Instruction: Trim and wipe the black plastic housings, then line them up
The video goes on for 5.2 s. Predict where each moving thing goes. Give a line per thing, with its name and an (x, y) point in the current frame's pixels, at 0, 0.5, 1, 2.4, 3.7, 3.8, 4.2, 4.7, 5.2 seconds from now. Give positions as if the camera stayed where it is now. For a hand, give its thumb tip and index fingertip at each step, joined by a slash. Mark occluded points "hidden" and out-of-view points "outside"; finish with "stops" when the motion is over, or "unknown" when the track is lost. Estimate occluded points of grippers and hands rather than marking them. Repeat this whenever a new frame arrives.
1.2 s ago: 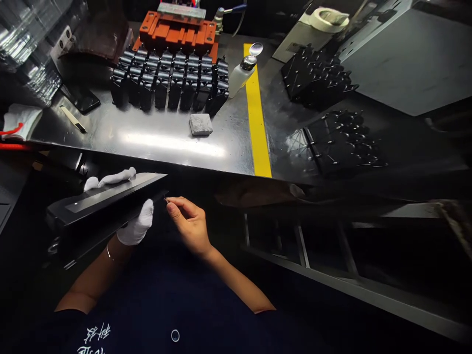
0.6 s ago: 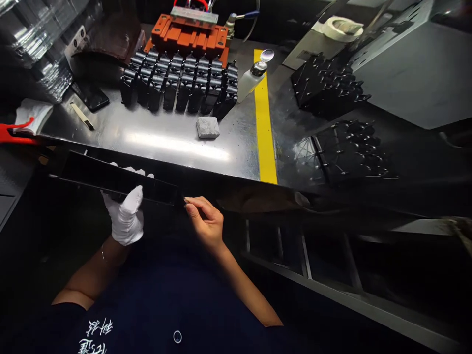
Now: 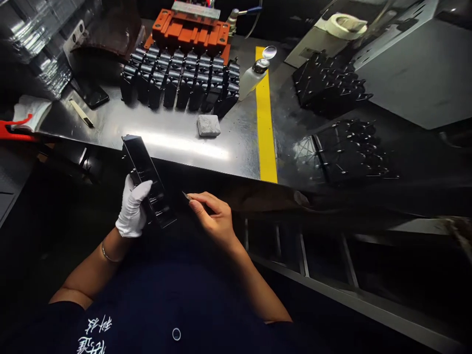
long black plastic housing: (149, 183) (157, 187) (158, 193) (162, 225) (170, 208) (171, 207) (175, 211) (166, 210) (173, 225)
small metal trimming knife: (188, 198) (178, 215) (176, 202) (197, 176) (201, 205) (203, 214) (205, 216) (200, 207) (201, 210)
left hand: (151, 182)/(147, 174) (165, 188)/(157, 179) (167, 200)/(161, 184) (164, 217)/(173, 217) unknown
right hand: (190, 201)/(185, 198) (182, 215)/(174, 212) (181, 202)/(175, 197) (202, 178)/(192, 180) (189, 220)/(207, 214) (189, 220)/(210, 217) (190, 224)/(214, 220) (204, 208)/(202, 216) (200, 213)/(203, 221)

